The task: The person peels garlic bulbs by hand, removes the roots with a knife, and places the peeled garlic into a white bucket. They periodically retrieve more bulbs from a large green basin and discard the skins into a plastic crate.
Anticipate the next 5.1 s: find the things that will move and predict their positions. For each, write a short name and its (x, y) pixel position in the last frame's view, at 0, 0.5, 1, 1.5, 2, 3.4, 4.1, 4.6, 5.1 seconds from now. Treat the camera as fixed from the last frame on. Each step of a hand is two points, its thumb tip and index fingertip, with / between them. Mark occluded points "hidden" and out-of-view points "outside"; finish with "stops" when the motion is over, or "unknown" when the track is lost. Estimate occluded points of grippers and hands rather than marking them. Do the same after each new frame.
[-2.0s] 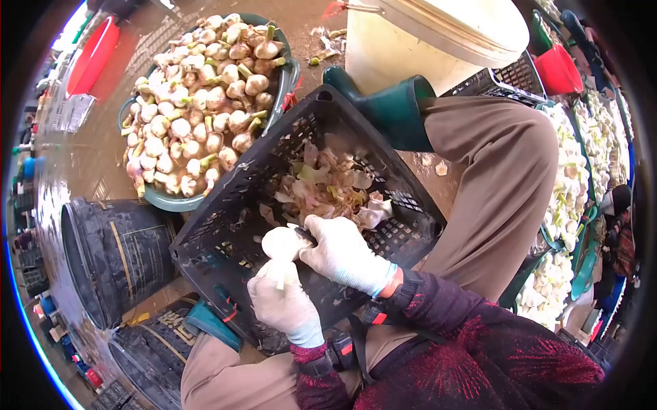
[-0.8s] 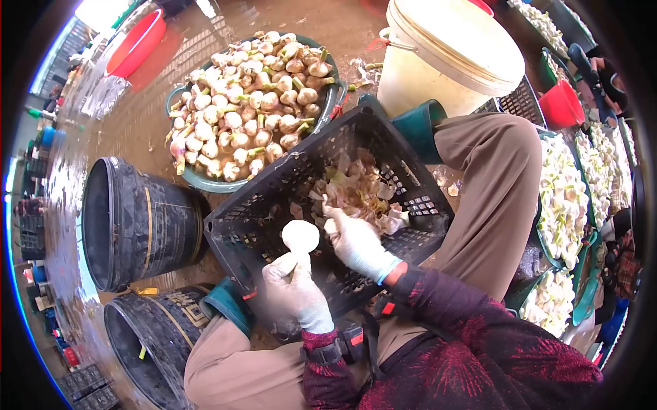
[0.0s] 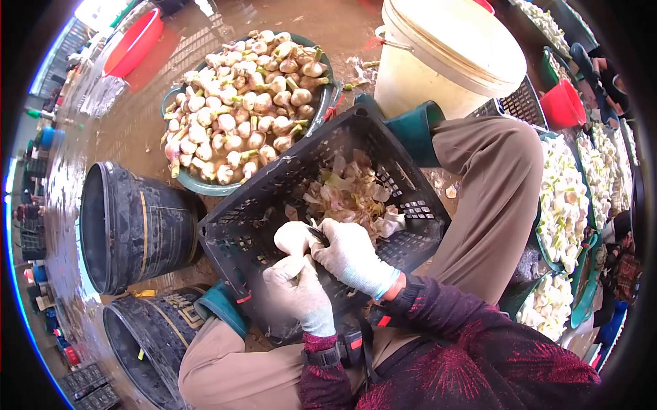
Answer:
round white garlic bulb: (293, 239) (295, 231) (103, 352) hidden hidden hidden hidden hidden hidden
large garlic bulb with green stem: hidden hidden hidden hidden hidden (300, 271) (323, 238) (301, 252) (310, 241)
small dark knife: (317, 234) hidden hidden hidden hidden (318, 251) (340, 222) (343, 219) (337, 224)
left hand: (306, 258)/(302, 264) (290, 251)/(288, 240) (119, 375)/(107, 348) (253, 101)/(250, 86) (269, 127)/(273, 114) (277, 238)/(305, 256) (308, 236)/(314, 230) (287, 265)/(280, 235) (305, 250)/(293, 228)
right hand: (310, 242)/(324, 237) (349, 191)/(356, 189) (332, 221)/(337, 223) (332, 219)/(337, 216) (332, 222)/(337, 216) (328, 258)/(320, 259) (328, 230)/(327, 235) (335, 231)/(339, 212) (327, 236)/(330, 228)

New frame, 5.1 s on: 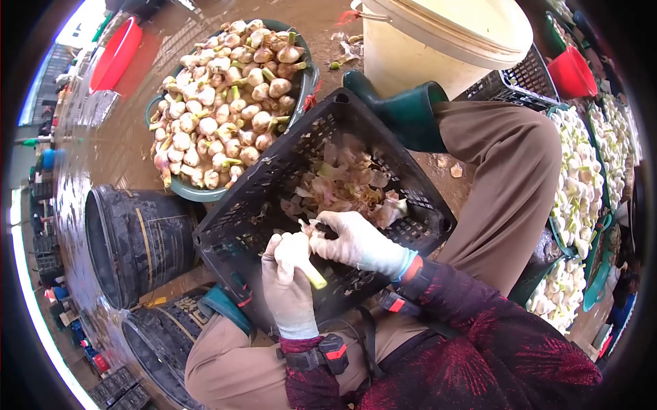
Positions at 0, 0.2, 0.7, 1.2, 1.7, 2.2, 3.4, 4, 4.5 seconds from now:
large garlic bulb with green stem: (294, 251) (295, 254) (292, 248) (302, 248) (287, 260) (290, 261) (292, 265) (282, 262) (285, 260)
small dark knife: (322, 229) (318, 244) (322, 232) (319, 233) (314, 237) (308, 242) (325, 223) hidden hidden
left hand: (288, 262)/(276, 239) (294, 261)/(280, 244) (279, 258)/(278, 239) (295, 255)/(290, 240) (263, 265)/(280, 243) (269, 257)/(286, 243) (270, 271)/(279, 247) (270, 270)/(265, 256) (274, 260)/(271, 246)
right hand: (311, 244)/(316, 232) (310, 253)/(312, 239) (312, 241)/(312, 233) (314, 241)/(323, 232) (312, 256)/(301, 230) (306, 250)/(301, 242) (318, 230)/(333, 228) (314, 276)/(300, 246) (316, 271)/(295, 241)

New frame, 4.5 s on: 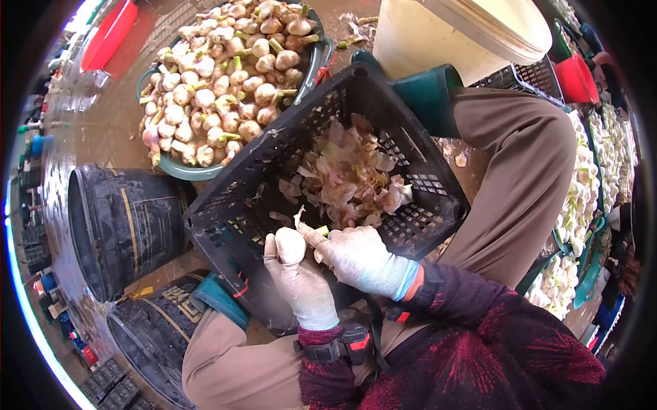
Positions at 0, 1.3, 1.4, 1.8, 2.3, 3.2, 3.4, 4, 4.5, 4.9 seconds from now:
large garlic bulb with green stem: (291, 245) (306, 223) (307, 219) (297, 225) (302, 216) (301, 216) (306, 219) (285, 242) (146, 335) hidden
small dark knife: hidden (326, 221) (338, 206) (329, 220) (330, 212) (328, 218) (336, 204) (425, 125) hidden hidden
left hand: (280, 245)/(274, 230) (315, 239)/(300, 220) (312, 236)/(303, 222) (300, 245)/(300, 230) (300, 237)/(296, 225) (315, 237)/(311, 222) (317, 243)/(315, 224) (275, 263)/(291, 275) (168, 350)/(165, 344) (142, 122)/(148, 115)
right hand: (324, 257)/(303, 224) (315, 233)/(316, 222) (326, 216)/(325, 209) (319, 231)/(330, 214) (321, 226)/(330, 217) (321, 225)/(326, 207) (329, 216)/(340, 206) (400, 129)/(396, 128) (344, 197)/(354, 196) (341, 203)/(343, 195)

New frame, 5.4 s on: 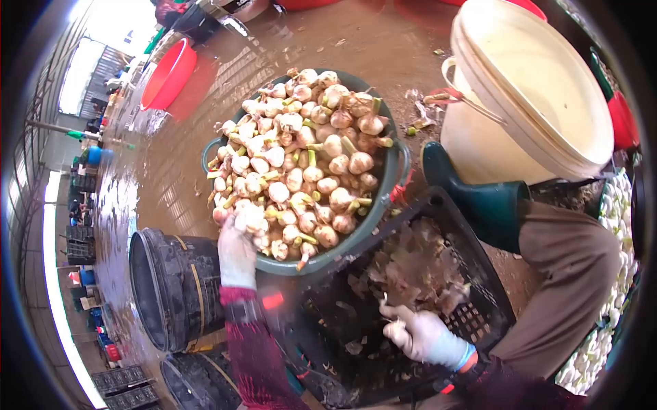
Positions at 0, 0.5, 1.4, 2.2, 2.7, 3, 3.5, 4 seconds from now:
small garlic bulb with green stem: (249, 218) (352, 364) (387, 354) (366, 358) (367, 350) (364, 350) (374, 346) (373, 351)
small dark knife: hidden hidden (403, 332) (393, 346) (397, 349) (406, 320) (409, 318) (401, 325)
left hand: (242, 216)/(247, 206) (329, 364)/(346, 354) (373, 370)/(364, 337) (360, 361)/(350, 343) (362, 356)/(351, 337) (346, 360)/(345, 340) (365, 352)/(360, 332) (362, 359)/(356, 340)
right hand: (390, 332)/(387, 314) (377, 376)/(365, 354) (391, 350)/(388, 344) (379, 362)/(389, 346) (382, 367)/(386, 350) (395, 332)/(399, 315) (396, 327)/(396, 326) (388, 335)/(393, 334)

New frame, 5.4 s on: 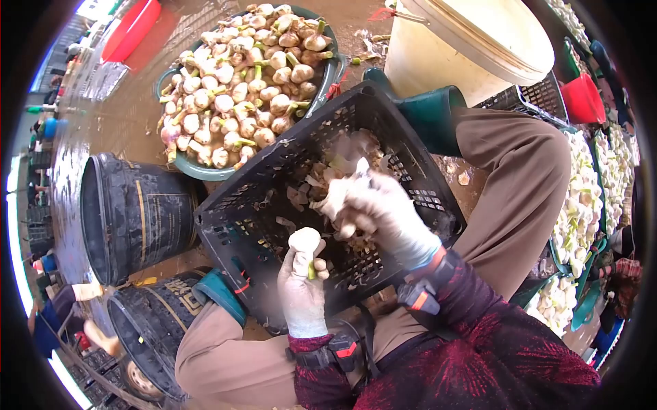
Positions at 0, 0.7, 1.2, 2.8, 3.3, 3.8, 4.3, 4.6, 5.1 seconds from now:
small garlic bulb with green stem: (304, 242) (66, 241) hidden hidden hidden hidden hidden hidden hidden
left hand: (301, 252)/(304, 238) (107, 196)/(116, 180) (246, 134)/(238, 139) unknown
right hand: (346, 193)/(339, 206) (336, 223)/(336, 218) (330, 231)/(335, 227) unknown

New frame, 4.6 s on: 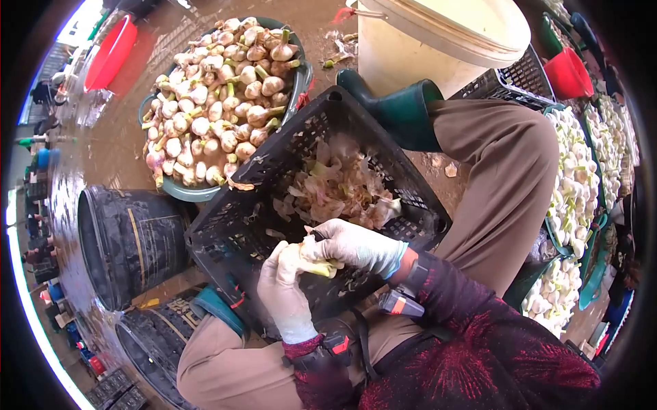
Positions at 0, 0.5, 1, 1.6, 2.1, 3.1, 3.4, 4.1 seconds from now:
small garlic bulb with pale stem: (296, 258) (284, 255) (275, 261) (297, 245) (288, 257) (296, 251) stops
small dark knife: (317, 235) (318, 227) (317, 230) (316, 232) (328, 222) (330, 210) (311, 251) (314, 236)
left hand: (288, 258)/(283, 246) (275, 261)/(272, 243) (256, 275)/(261, 246) (286, 253)/(281, 234) (279, 267)/(272, 239) (315, 261)/(280, 237) (308, 260)/(272, 239) (307, 256)/(297, 246)
right hand: (301, 252)/(304, 259) (298, 243)/(304, 239) (331, 223)/(333, 213) (306, 243)/(317, 232) (311, 234)/(313, 234) (313, 221)/(318, 217) (308, 262)/(309, 247) (311, 246)/(315, 237)

